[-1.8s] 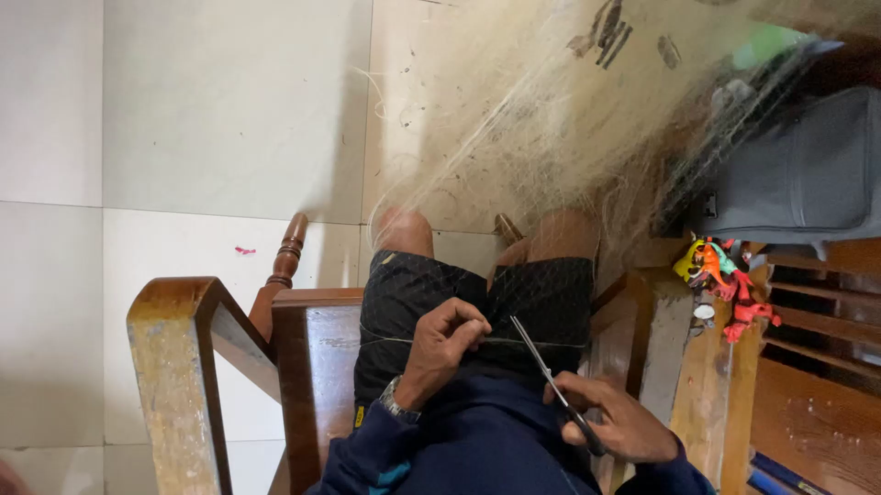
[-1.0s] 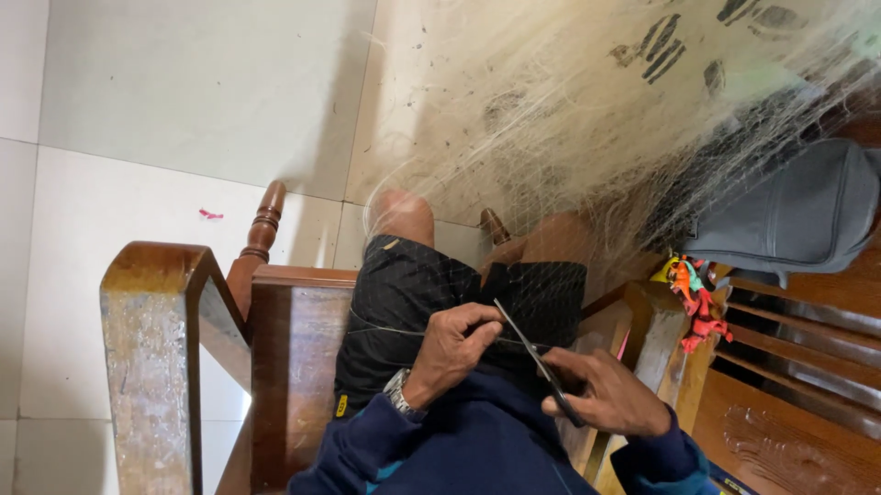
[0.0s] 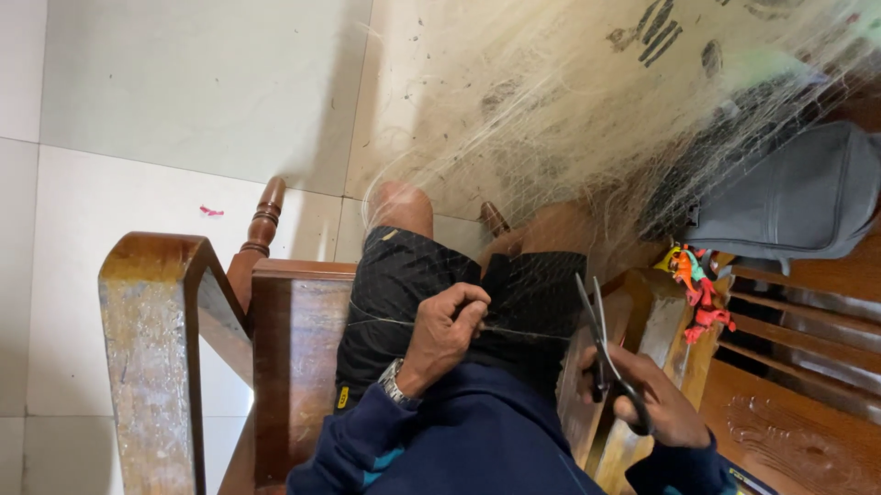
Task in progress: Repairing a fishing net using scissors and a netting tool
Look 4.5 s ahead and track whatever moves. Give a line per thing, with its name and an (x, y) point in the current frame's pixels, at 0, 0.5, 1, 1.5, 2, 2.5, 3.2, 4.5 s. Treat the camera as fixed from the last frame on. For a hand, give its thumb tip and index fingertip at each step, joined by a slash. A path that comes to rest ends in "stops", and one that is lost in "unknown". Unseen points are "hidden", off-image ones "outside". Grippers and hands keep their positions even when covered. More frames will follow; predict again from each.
black-handled scissors: (603, 352) (559, 351) (554, 371) (541, 375) (536, 370) (540, 373) (526, 362) (552, 342)
pale nylon fishing net: (578, 121) (590, 128) (595, 144) (600, 146) (605, 147) (612, 147) (606, 149) (600, 143)
left hand: (482, 302)/(489, 306) (503, 311)/(502, 297) (489, 299)/(491, 306) (492, 298)/(494, 308) (494, 300)/(495, 309) (504, 299)/(504, 306) (492, 303)/(494, 312) (491, 269)/(505, 262)
right hand: (620, 398)/(576, 368) (565, 394)/(535, 370) (565, 412)/(538, 395) (559, 418)/(532, 406) (544, 411)/(525, 396) (555, 415)/(529, 401) (536, 407)/(516, 385) (526, 395)/(511, 324)

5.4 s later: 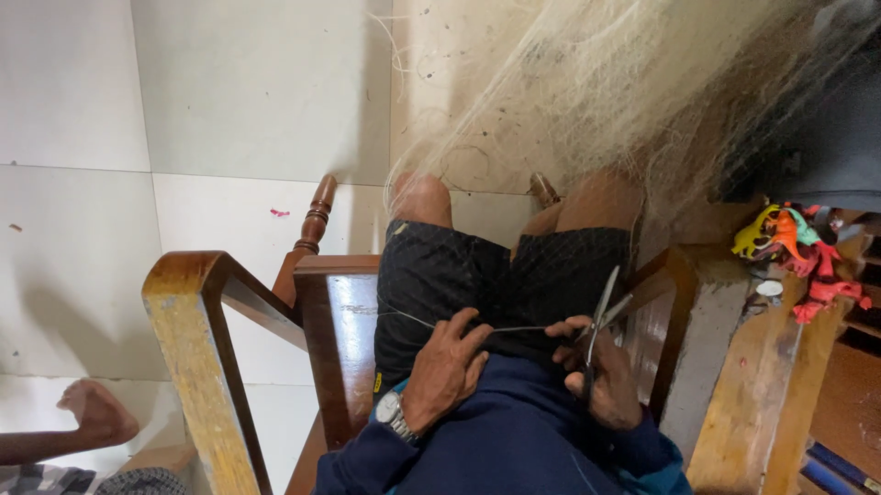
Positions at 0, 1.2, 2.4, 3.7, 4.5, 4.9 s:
black-handled scissors: (593, 336) (590, 346) (472, 387) (466, 406) (463, 405) (467, 389)
pale nylon fishing net: (578, 110) (588, 79) (558, 85) (559, 93) (556, 100) (561, 103)
left hand: (483, 354)/(491, 328) (504, 364)/(528, 357) (506, 381)/(526, 353) (501, 388)/(517, 369) (500, 388)/(514, 371) (500, 375)/(522, 349)
right hand: (568, 379)/(568, 322) (593, 389)/(570, 355) (545, 336)/(540, 319) (528, 280)/(532, 289) (511, 273)/(513, 278) (539, 374)/(535, 366)

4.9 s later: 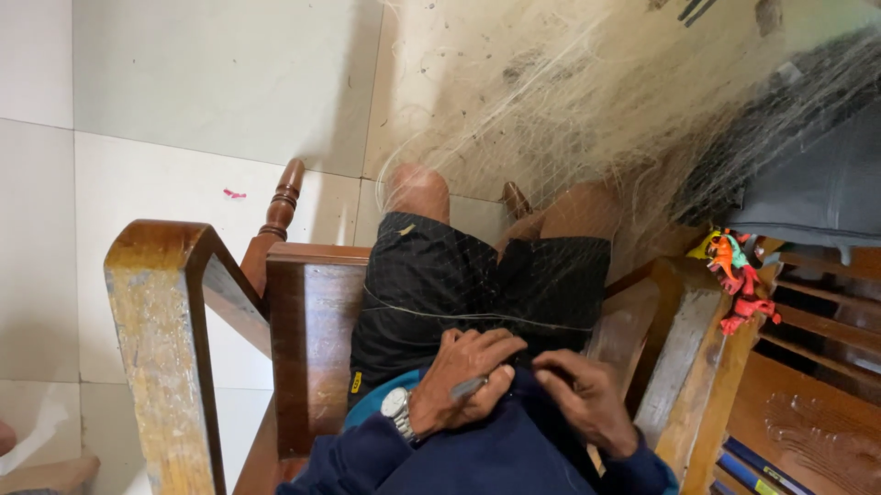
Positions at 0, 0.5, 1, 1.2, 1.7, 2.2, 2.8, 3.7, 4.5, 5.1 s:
black-handled scissors: (471, 386) (485, 364) (554, 356) (610, 342) (572, 345) (579, 351) (585, 348) (600, 341) (586, 330) (538, 401)
pale nylon fishing net: (589, 110) (605, 125) (605, 121) (614, 125) (626, 129) (625, 125) (619, 129) (636, 138) (600, 142) (587, 137)
left hand: (508, 372)/(526, 346) (511, 346)/(533, 331) (526, 374)/(523, 341) (499, 349)/(515, 323) (508, 368)/(530, 347) (499, 345)/(516, 331) (523, 379)/(536, 367) (547, 274)/(545, 286) (481, 353)/(486, 356) (468, 361)/(469, 369)
right hand: (538, 372)/(533, 364) (504, 385)/(520, 347) (534, 405)/(535, 350) (588, 379)/(578, 330) (557, 392)/(543, 332) (570, 398)/(543, 340) (577, 394)/(549, 342) (593, 393)/(565, 329) (561, 378)/(560, 315) (547, 420)/(527, 425)

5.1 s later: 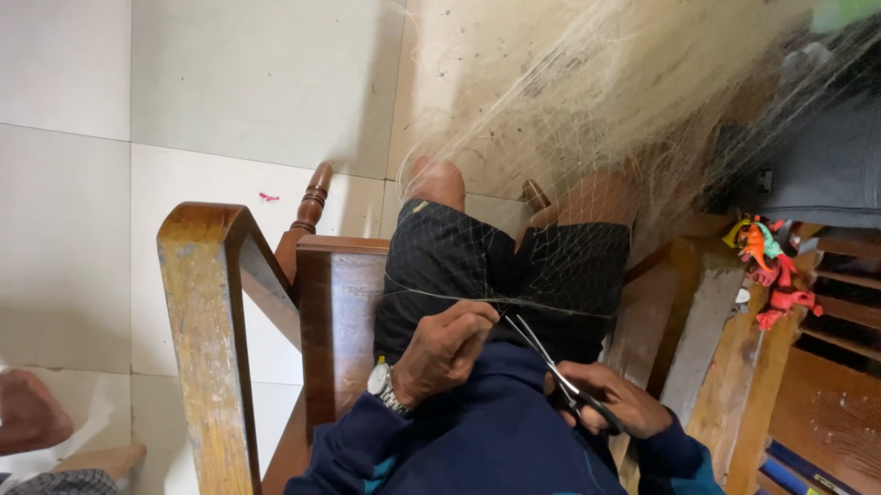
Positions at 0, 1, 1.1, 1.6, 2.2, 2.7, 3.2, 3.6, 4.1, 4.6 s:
black-handled scissors: (556, 373) (542, 374) (539, 371) (526, 366) (501, 348) (537, 344) (515, 358) (496, 351) (497, 357) (540, 341)
pale nylon fishing net: (595, 107) (604, 127) (604, 126) (610, 131) (609, 128) (606, 128) (605, 127) (597, 123) stops
left hand: (485, 328)/(487, 336) (466, 294)/(471, 306) (468, 296)/(472, 309) (467, 293)/(470, 310) (469, 301)/(472, 313) (447, 279)/(443, 279) (447, 287)/(443, 288) (454, 300)/(451, 300) (456, 300)/(454, 299) (396, 284)/(390, 287)
right hand: (565, 389)/(546, 398) (561, 415)/(528, 394) (559, 413)/(526, 391) (538, 407)/(518, 391) (509, 395)/(498, 374) (545, 400)/(514, 360) (533, 405)/(509, 380) (497, 391)/(482, 364) (493, 389)/(477, 358) (552, 391)/(514, 348)

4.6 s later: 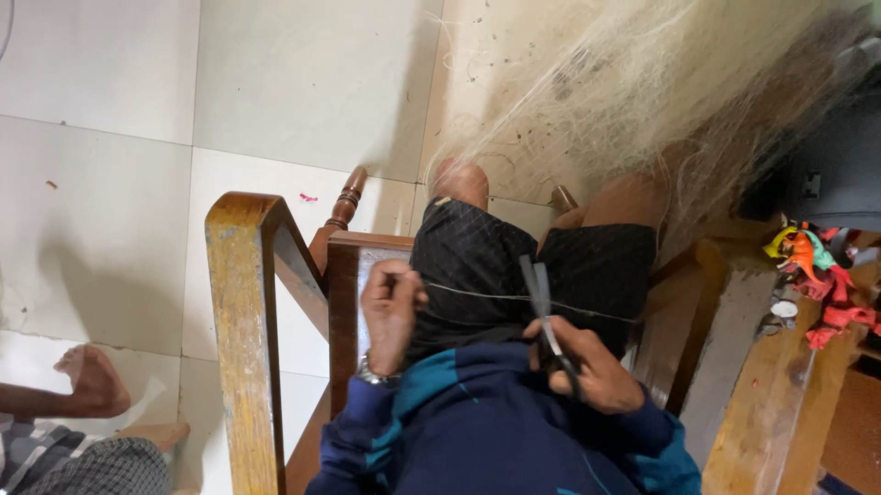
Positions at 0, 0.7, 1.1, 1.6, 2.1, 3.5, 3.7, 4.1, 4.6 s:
black-handled scissors: (548, 331) (483, 296) (503, 288) (512, 321) (505, 328) (512, 320) (510, 324) (502, 331) (494, 329)
pale nylon fishing net: (613, 113) (651, 99) (661, 98) (641, 92) (614, 87) (635, 91) (634, 91) (637, 94) (643, 102)
left hand: (413, 274)/(408, 276) (515, 275)/(528, 275) (526, 289)/(533, 259) (491, 333)/(528, 289) (483, 337)/(517, 303) (494, 329)/(530, 293) (491, 332)/(530, 297) (484, 336)/(526, 306) (479, 337)/(516, 309)
right hand: (555, 379)/(524, 339) (504, 339)/(504, 326) (586, 242)/(582, 220) (585, 275)/(577, 260) (527, 264)/(527, 268) (555, 266)/(553, 259) (579, 266)/(579, 261) (544, 297)/(545, 261) (553, 314)/(557, 316)

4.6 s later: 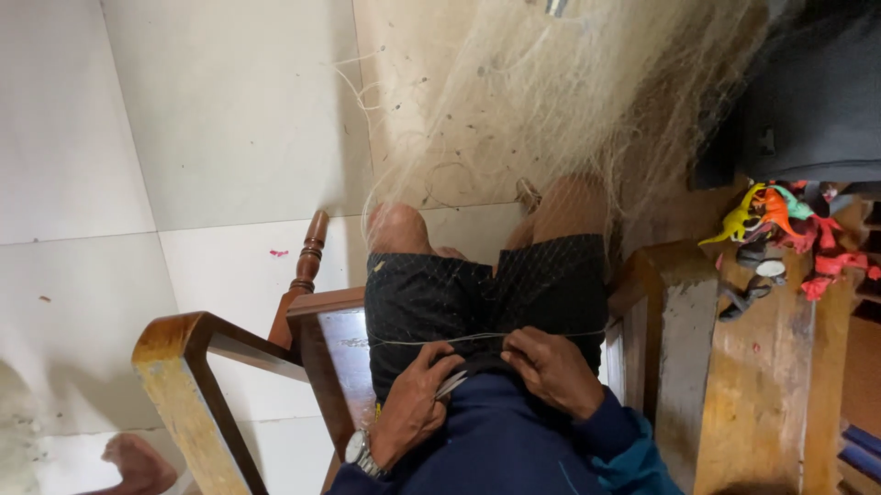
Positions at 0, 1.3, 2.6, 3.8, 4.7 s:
black-handled scissors: (445, 388) (481, 379) (466, 386) (416, 348) (766, 409)
pale nylon fishing net: (544, 117) (530, 108) (497, 94) (533, 122) (521, 149)
left hand: (431, 399)/(463, 361) (457, 390)/(488, 354) (436, 392)/(464, 361) (424, 329)/(446, 324) (449, 351)/(449, 332)
right hand: (505, 354)/(509, 355) (535, 334)/(539, 342) (523, 351)/(526, 358) (435, 393)/(423, 367) (725, 427)/(696, 397)

